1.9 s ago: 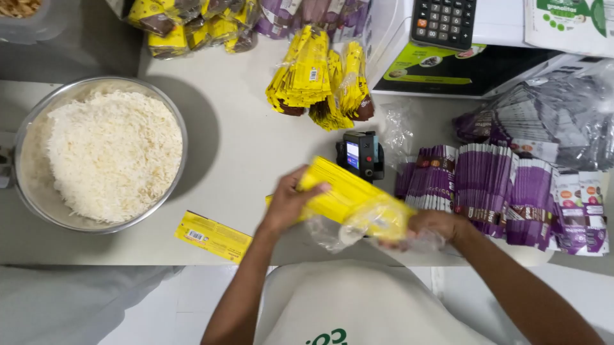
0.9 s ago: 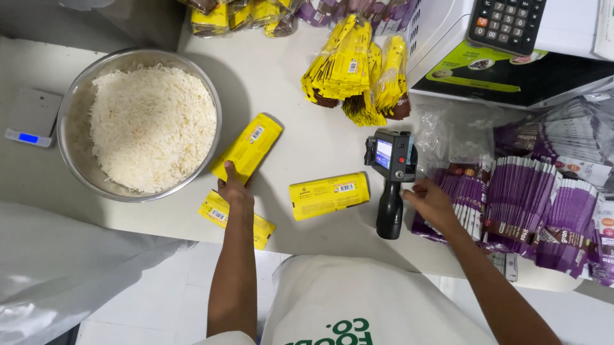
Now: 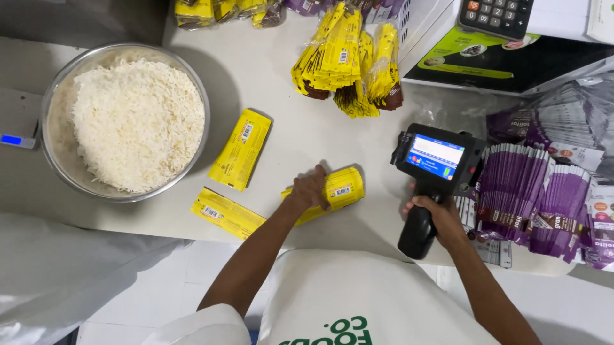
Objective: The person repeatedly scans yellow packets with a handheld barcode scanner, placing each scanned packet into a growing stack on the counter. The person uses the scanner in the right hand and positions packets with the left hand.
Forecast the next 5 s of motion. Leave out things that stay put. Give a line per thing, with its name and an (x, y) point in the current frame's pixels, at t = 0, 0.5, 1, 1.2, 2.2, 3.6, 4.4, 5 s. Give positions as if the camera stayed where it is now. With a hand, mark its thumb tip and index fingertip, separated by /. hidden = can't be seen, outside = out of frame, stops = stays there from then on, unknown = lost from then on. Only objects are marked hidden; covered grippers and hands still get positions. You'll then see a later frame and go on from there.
black handheld barcode scanner: (434, 174) (424, 196) (366, 202) (358, 201) (358, 196) (384, 187) (374, 185) (395, 179)
stack of yellow packets: (326, 195) (351, 200) (337, 204) stops
yellow packet: hidden hidden hidden hidden hidden (316, 176) (300, 167) hidden
left hand: (332, 210)/(323, 177) (332, 198)/(331, 182) (329, 208)/(325, 199) (330, 209)/(326, 200) (331, 207)/(327, 198) (295, 186)/(290, 180) (315, 194)/(309, 185) (323, 202)/(317, 200)
right hand: (401, 196)/(409, 190) (406, 223)/(415, 221) (365, 227)/(373, 228) (361, 226)/(367, 227) (360, 222)/(366, 223) (381, 216)/(390, 221) (375, 215)/(381, 220) (399, 209)/(402, 214)

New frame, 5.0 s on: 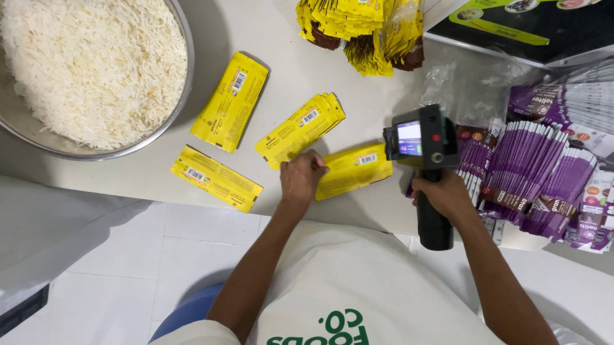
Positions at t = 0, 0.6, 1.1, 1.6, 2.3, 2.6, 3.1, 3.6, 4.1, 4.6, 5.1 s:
black handheld barcode scanner: (425, 156) (385, 165) (394, 166) (392, 165) (400, 166) (410, 162) (394, 160) (388, 166) (420, 157) (380, 166) (393, 163)
yellow packet: (351, 170) (301, 129) (301, 129) (301, 129) hidden hidden hidden hidden hidden hidden hidden
yellow packet: hidden hidden hidden hidden (349, 173) (308, 135) (298, 133) hidden hidden hidden hidden
yellow packet: hidden hidden hidden hidden hidden (348, 173) (348, 173) (303, 131) (303, 131) (303, 131) hidden
yellow packet: hidden hidden hidden hidden hidden hidden hidden hidden (351, 170) (345, 177) (307, 134)
left hand: (324, 170)/(319, 168) (329, 171)/(326, 163) (320, 164)/(317, 153) (329, 176)/(324, 169) (329, 174)/(325, 171) (297, 154)/(291, 143) (328, 172)/(323, 165) (327, 172)/(323, 162) (324, 169)/(319, 167) (330, 174)/(324, 167) (325, 168)/(320, 159)
right hand: (413, 185)/(414, 191) (375, 192)/(380, 194) (383, 196)/(387, 199) (383, 194)/(387, 195) (388, 193)/(395, 197) (395, 190)/(401, 193) (386, 189)/(389, 191) (380, 194)/(384, 195) (405, 186)/(408, 194) (373, 194)/(376, 196) (383, 193)/(385, 196)

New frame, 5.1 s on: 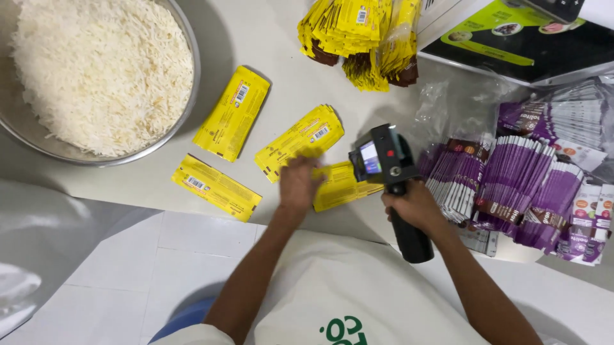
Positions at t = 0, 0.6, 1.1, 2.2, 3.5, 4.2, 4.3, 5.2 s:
black handheld barcode scanner: (390, 172) (422, 166) (373, 180) (417, 165) (372, 181) (376, 179) (372, 178) (381, 180)
yellow packet: hidden (347, 175) (295, 138) (295, 138) hidden hidden hidden hidden
left hand: (323, 177)/(319, 168) (316, 173)/(314, 171) (330, 187)/(325, 181) (325, 178)/(321, 177) (331, 189)/(325, 182) stops
right hand: (380, 202)/(382, 205) (408, 193)/(410, 203) (367, 206)/(372, 209) (407, 193)/(407, 200) (366, 209)/(373, 212) (369, 205)/(374, 209) (368, 206)/(371, 209) (375, 206)/(380, 212)

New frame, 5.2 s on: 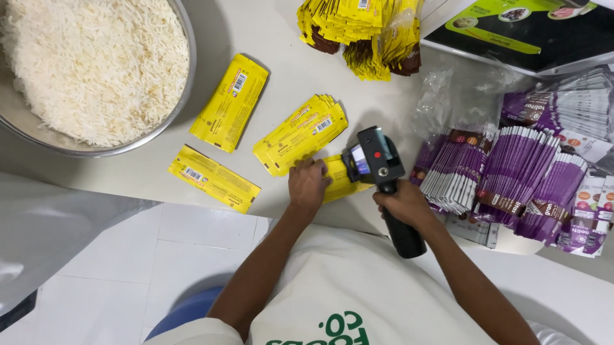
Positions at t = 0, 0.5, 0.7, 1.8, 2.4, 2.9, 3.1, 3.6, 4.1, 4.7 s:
black handheld barcode scanner: (379, 172) (404, 168) (377, 175) (418, 160) (383, 171) (406, 162) (412, 160) (413, 166) (368, 180) (389, 169)
yellow packet: (341, 180) (313, 143) (307, 142) hidden hidden hidden hidden hidden hidden hidden
yellow packet: hidden hidden hidden (349, 172) (343, 178) (317, 147) (315, 146) (306, 142) (306, 142) hidden
yellow packet: hidden hidden hidden hidden hidden (346, 176) (346, 176) (349, 170) (334, 180) (314, 137)
left hand: (329, 181)/(324, 175) (300, 159)/(296, 153) (328, 181)/(322, 174) (323, 171)/(320, 166) (328, 181)/(324, 174) (292, 156)/(286, 152) (295, 155)/(290, 151) (326, 179)/(324, 176) (327, 179)/(325, 176) (322, 161)/(318, 151)
right hand: (373, 199)/(378, 205) (390, 196)/(396, 202) (372, 202)/(377, 206) (406, 190)/(409, 193) (375, 197)/(381, 201) (388, 190)/(393, 202) (394, 188)/(397, 199) (392, 193)/(404, 195) (363, 207)/(371, 207) (375, 196)/(381, 201)

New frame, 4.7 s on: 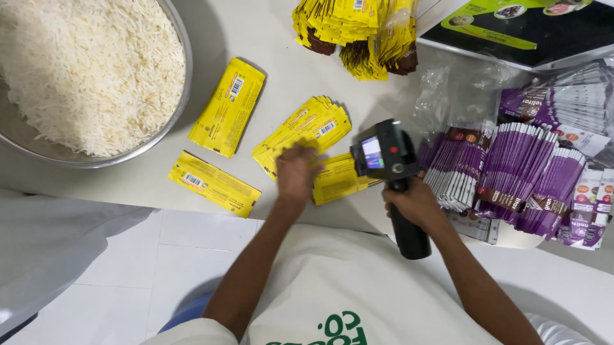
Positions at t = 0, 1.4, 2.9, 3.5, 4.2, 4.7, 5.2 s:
black handheld barcode scanner: (390, 170) (424, 156) (426, 160) (376, 170) (392, 167) (418, 160) (408, 169)
yellow packet: hidden hidden hidden (341, 180) (305, 138) stops
yellow packet: hidden hidden hidden hidden (345, 179) (352, 175) (319, 141)
left hand: (322, 163)/(318, 153) (327, 170)/(325, 167) (328, 176)/(324, 170) (329, 179)/(323, 172) (320, 167)/(315, 156) (328, 176)/(325, 170) (293, 150)/(286, 134)
right hand: (377, 197)/(383, 201) (406, 181)/(412, 183) (415, 187)/(415, 193) (370, 198)/(375, 202) (382, 197)/(385, 199) (406, 191)/(406, 197) (396, 198)/(400, 201)

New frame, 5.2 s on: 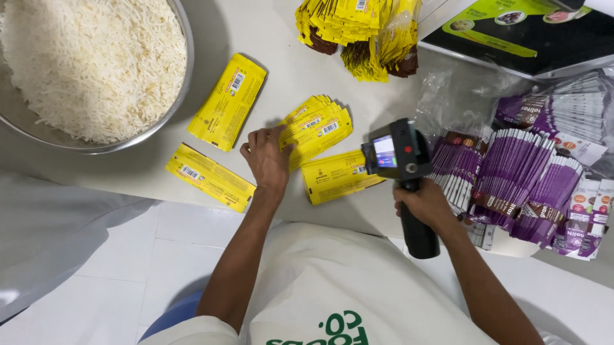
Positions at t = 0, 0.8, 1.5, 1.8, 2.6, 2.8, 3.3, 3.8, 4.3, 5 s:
black handheld barcode scanner: (403, 169) (431, 165) (379, 170) (378, 167) (368, 176) (399, 168) (421, 168) (381, 177) (416, 166) (370, 177)
left hand: (290, 146)/(284, 130) (325, 179)/(321, 172) (330, 178)/(326, 167) (329, 178)/(326, 170) (327, 182)/(322, 175) (324, 175)/(321, 174) (328, 182)/(326, 173) (327, 178)/(320, 169) (326, 182)/(322, 179) (327, 182)/(321, 176)
right hand: (390, 197)/(394, 201) (418, 194)/(420, 198) (371, 198)/(374, 200) (372, 195)/(374, 197) (364, 203)/(368, 205) (391, 193)/(395, 197) (402, 192)/(410, 203) (372, 202)/(377, 205) (405, 193)/(408, 198) (367, 204)/(372, 207)

